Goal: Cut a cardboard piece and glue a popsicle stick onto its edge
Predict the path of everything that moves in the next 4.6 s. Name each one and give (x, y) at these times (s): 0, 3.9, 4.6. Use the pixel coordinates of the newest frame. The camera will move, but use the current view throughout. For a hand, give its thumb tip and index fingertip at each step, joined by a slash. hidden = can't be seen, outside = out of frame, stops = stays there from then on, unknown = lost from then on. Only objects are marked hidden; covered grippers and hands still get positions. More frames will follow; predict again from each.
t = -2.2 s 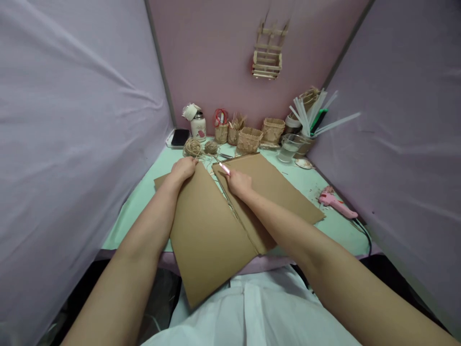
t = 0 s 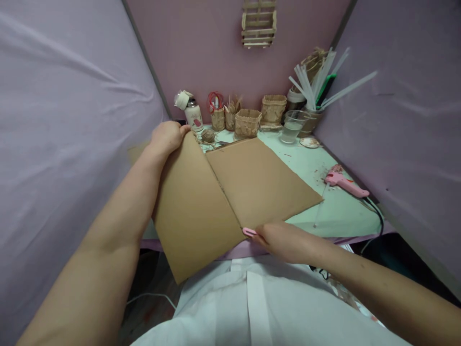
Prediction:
large cardboard sheet: (191, 202) (100, 147) (107, 175)
narrow rectangular cardboard piece: (259, 183) (259, 183) (189, 205)
pink utility knife: (251, 233) (282, 210) (205, 245)
left hand: (189, 125)/(181, 133) (118, 57)/(96, 62) (104, 90)/(110, 91)
right hand: (248, 230)/(265, 250) (273, 213)/(269, 225) (211, 240)/(211, 235)

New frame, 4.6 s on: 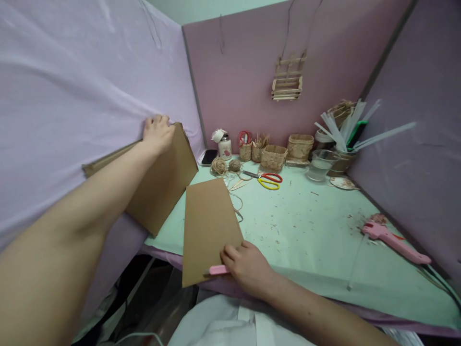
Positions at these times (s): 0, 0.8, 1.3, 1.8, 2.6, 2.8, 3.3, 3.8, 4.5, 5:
narrow rectangular cardboard piece: (210, 226) hidden hidden hidden (256, 237) (253, 232) (256, 211) (264, 207) (278, 204) (276, 212)
pink utility knife: (218, 270) hidden hidden hidden (291, 182) (274, 177) (259, 171) (286, 175) (304, 181) (309, 184)
red and yellow scissors: (265, 179) (265, 179) (265, 179) (265, 179) (265, 179) (265, 179) (251, 167) stops
left hand: (171, 133)/(174, 132) (172, 131)/(166, 129) (166, 135)/(162, 139) (202, 146)/(194, 145) (241, 210)/(235, 210) (240, 208)/(236, 209) (246, 197)/(241, 198) (252, 193)/(247, 197) (262, 196)/(258, 198) (261, 195)/(256, 197)

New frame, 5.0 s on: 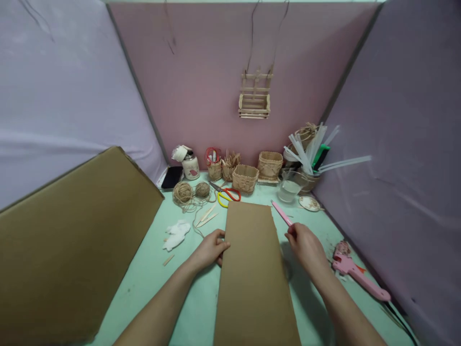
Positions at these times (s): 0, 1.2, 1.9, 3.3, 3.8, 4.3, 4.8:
narrow rectangular cardboard piece: (252, 267) (253, 266) (251, 252) (251, 252) (255, 264) (281, 274) (276, 279)
thin cardboard scrap strip: (287, 270) (287, 270) (287, 270) (287, 270) (294, 268) (303, 266) (315, 263)
bunch of thin wooden sticks: (207, 217) (207, 217) (207, 217) (199, 210) (195, 210) stops
left hand: (234, 242)/(228, 239) (234, 241)/(229, 237) (251, 266)/(251, 262) (211, 225)/(214, 222) (229, 238)/(228, 226) (235, 237)/(229, 225) (237, 241)/(228, 227)
right hand: (289, 234)/(288, 235) (306, 332)/(311, 343) (257, 261)/(253, 267) (275, 322)/(275, 294) (291, 260)/(285, 253) (307, 254)/(305, 256) (306, 247)/(312, 247)

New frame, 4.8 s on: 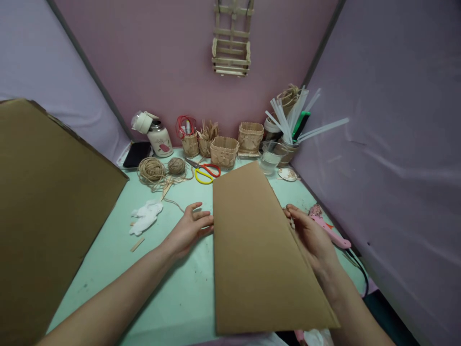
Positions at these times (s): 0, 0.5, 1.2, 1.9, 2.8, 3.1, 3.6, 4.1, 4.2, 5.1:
narrow rectangular cardboard piece: (256, 245) (236, 252) (224, 260) (233, 241) (241, 232) (230, 229) (230, 222) (231, 221) (230, 222) (227, 224)
thin cardboard scrap strip: (292, 225) (281, 231) (277, 188) hidden (282, 190) stops
left hand: (215, 215)/(205, 203) (214, 230)/(218, 215) (212, 244)/(220, 225) (226, 229)/(226, 217) (219, 222)/(218, 208) (208, 220)/(208, 208) (209, 216)/(207, 204) (216, 224)/(216, 214) (220, 233)/(221, 230) (181, 196)/(182, 200)
right hand: (286, 210)/(291, 210) (273, 209)/(278, 208) (283, 185)/(281, 180) (264, 188)/(266, 187) (254, 231)/(258, 219) (244, 231)/(250, 217) (243, 222)/(248, 212) (245, 221)/(249, 208) (246, 221)/(249, 206) (260, 211)/(258, 197)

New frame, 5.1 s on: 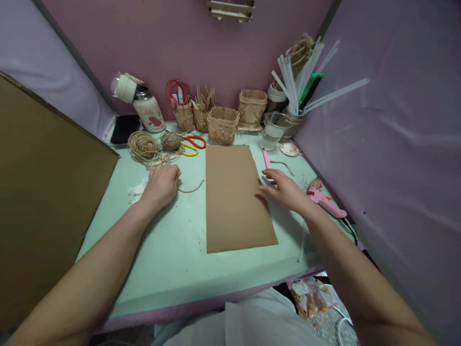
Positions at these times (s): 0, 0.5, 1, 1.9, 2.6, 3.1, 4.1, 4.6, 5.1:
wooden popsicle stick: hidden hidden hidden hidden (282, 149) (261, 238) (256, 239) (246, 241) (244, 243)
left hand: (178, 173)/(179, 178) (175, 173)/(182, 169) (185, 179)/(188, 184) (208, 200)/(211, 185) (209, 201)/(211, 185) (230, 268)/(242, 217) (241, 247)/(246, 242) (263, 283)/(265, 260) (262, 282)/(265, 262)
right hand: (260, 186)/(259, 172) (300, 158)/(299, 156) (257, 152)/(256, 154) unknown

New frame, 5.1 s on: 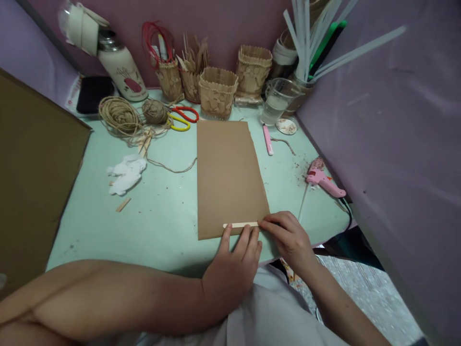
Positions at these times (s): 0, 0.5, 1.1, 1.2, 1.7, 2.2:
right hand: (270, 228)/(255, 223) (273, 225)/(261, 218) (270, 227)/(260, 224) (269, 226)/(259, 224) (286, 221)/(274, 218) (273, 230)/(261, 224)

